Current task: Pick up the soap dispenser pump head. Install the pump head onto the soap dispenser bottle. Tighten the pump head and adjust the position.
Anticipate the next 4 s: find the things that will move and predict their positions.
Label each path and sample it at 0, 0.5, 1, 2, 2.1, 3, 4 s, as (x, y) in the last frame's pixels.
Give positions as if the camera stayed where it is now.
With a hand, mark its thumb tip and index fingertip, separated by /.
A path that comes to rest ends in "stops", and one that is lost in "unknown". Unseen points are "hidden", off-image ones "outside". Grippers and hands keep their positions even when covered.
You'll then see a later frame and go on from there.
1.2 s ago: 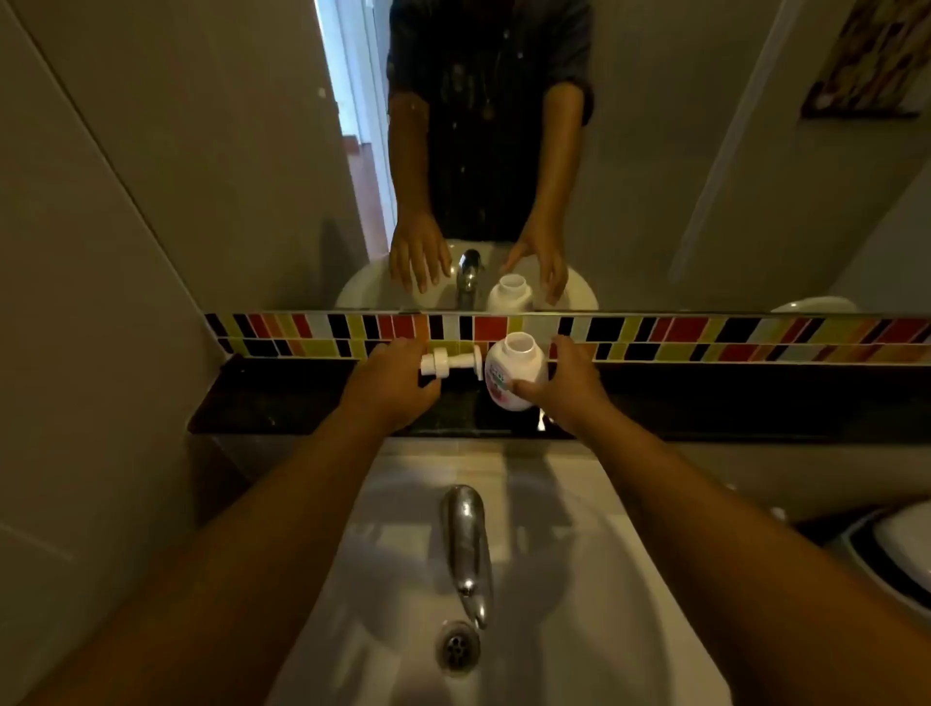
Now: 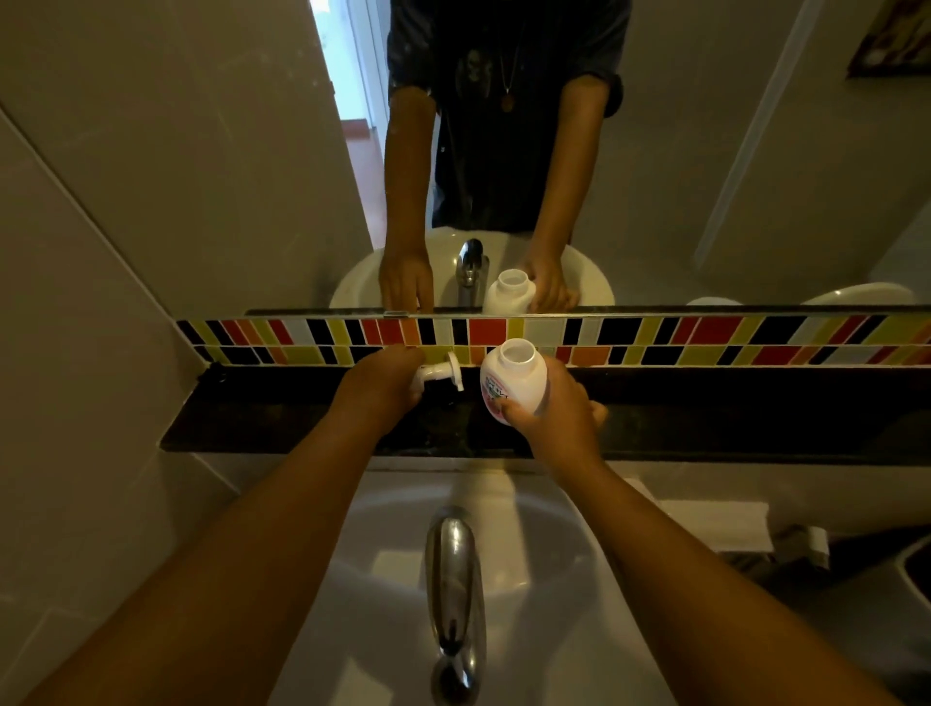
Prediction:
white soap pump head: (431, 373) (458, 277) (496, 254) (517, 339) (518, 339) (500, 344) (498, 344)
white soap bottle with pink label: (514, 384) (513, 382) (512, 382) (517, 387) (517, 387) (498, 390) (496, 391)
left hand: (422, 387)/(421, 369) (470, 298)/(454, 268) (505, 275)/(488, 258) (523, 366)/(508, 331) (523, 367)/(508, 332) (497, 394)/(485, 350) (498, 395)/(482, 355)
right hand: (496, 396)/(532, 360) (494, 400)/(529, 360) (490, 397)/(529, 355) (489, 395)/(531, 356) (491, 394)/(531, 356) (496, 408)/(504, 342) (497, 367)/(504, 334)

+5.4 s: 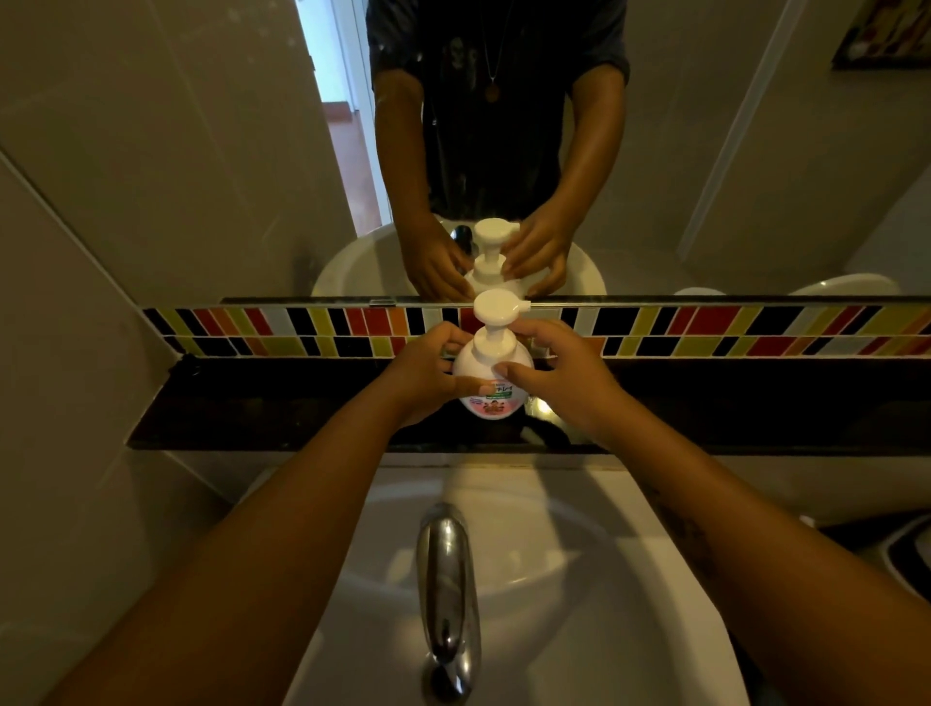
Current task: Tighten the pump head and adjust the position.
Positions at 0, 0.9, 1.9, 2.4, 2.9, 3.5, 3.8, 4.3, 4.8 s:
white soap pump head: (495, 330) (501, 338) (491, 333) (477, 330) (476, 332) (483, 331) (482, 332) (479, 330) (457, 313)
white soap bottle with pink label: (493, 380) (497, 388) (491, 385) (480, 382) (481, 382) (478, 383) (477, 383) (478, 380) (456, 364)
left hand: (495, 385)/(481, 343) (495, 393)/(488, 347) (489, 390)/(483, 347) (478, 386)/(470, 343) (481, 387)/(471, 347) (478, 389)/(471, 346) (477, 386)/(470, 345) (451, 389)/(444, 345) (433, 370)/(430, 333)
right hand: (499, 365)/(507, 318) (486, 365)/(490, 324) (489, 356)/(496, 274) (486, 331)/(471, 295) (485, 333)/(474, 293) (463, 361)/(474, 324) (463, 356)/(479, 324) (485, 384)/(496, 337) (466, 365)/(481, 323)

